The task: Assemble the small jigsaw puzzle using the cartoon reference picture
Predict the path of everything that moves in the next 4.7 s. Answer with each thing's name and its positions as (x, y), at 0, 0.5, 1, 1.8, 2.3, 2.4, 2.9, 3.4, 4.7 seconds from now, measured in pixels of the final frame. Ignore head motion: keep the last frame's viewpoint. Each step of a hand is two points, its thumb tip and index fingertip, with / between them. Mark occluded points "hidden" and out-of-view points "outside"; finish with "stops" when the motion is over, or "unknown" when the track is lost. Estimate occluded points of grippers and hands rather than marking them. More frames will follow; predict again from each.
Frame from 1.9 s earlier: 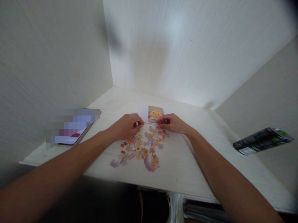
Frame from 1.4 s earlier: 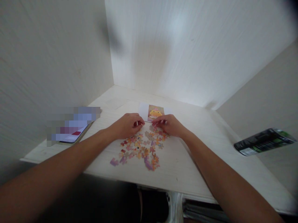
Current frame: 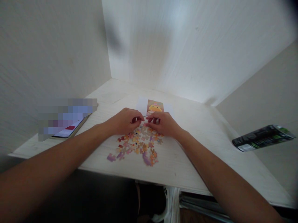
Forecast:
left hand: (140, 122)/(144, 122) (142, 127)/(143, 124) (141, 132)/(143, 125) (142, 129)/(145, 129) (143, 130)/(143, 128) (143, 130)/(144, 128) (140, 124)/(143, 123) (130, 140)/(131, 132) (129, 133)/(132, 133)
right hand: (147, 124)/(146, 121) (153, 127)/(150, 123) (154, 127)/(151, 123) (155, 128)/(153, 124) (157, 121)/(157, 117) (156, 121)/(156, 116) (151, 122)/(150, 121) (149, 135)/(148, 134) (152, 118)/(152, 121)

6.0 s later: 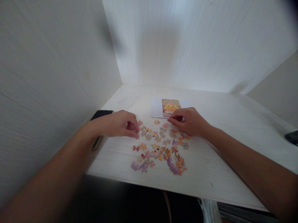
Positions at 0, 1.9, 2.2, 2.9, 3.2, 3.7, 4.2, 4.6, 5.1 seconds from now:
purple jigsaw piece: (174, 170) (174, 170) (174, 170) (173, 171) (166, 170) (163, 175) stops
orange-brown jigsaw piece: hidden hidden hidden (191, 159) (191, 156) (187, 154) (190, 152) (194, 151) (195, 153)
pink jigsaw piece: (137, 136) hidden (126, 132) stops
left hand: (137, 137)/(138, 134) (155, 163)/(154, 167) unknown
right hand: (170, 120)/(171, 123) (192, 166)/(187, 156) (188, 171)/(180, 164) (197, 163)/(192, 155) (193, 158)/(189, 151) (192, 158)/(189, 151) (197, 153)/(191, 150) (195, 154)/(193, 150) (167, 122)/(174, 126)

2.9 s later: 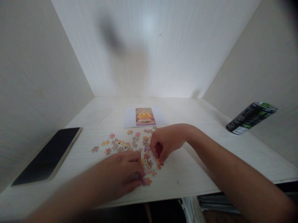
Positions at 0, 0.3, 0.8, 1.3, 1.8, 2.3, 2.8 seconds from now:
purple jigsaw piece: (144, 181) (136, 183) (134, 189) stops
orange-brown jigsaw piece: (160, 164) (160, 161) (157, 160) (159, 157) (162, 156) stops
left hand: (142, 181)/(145, 182) (134, 181)/(135, 185) (128, 183)/(133, 180) (113, 181)/(120, 182) (112, 150)/(114, 150) (104, 203)/(113, 191) (105, 212)/(112, 189)
right hand: (163, 167)/(160, 160) (161, 162)/(159, 157) (160, 163)/(159, 157) (164, 157)/(160, 155) (162, 158)/(162, 154) (136, 132)/(145, 134) (147, 117)/(148, 122)

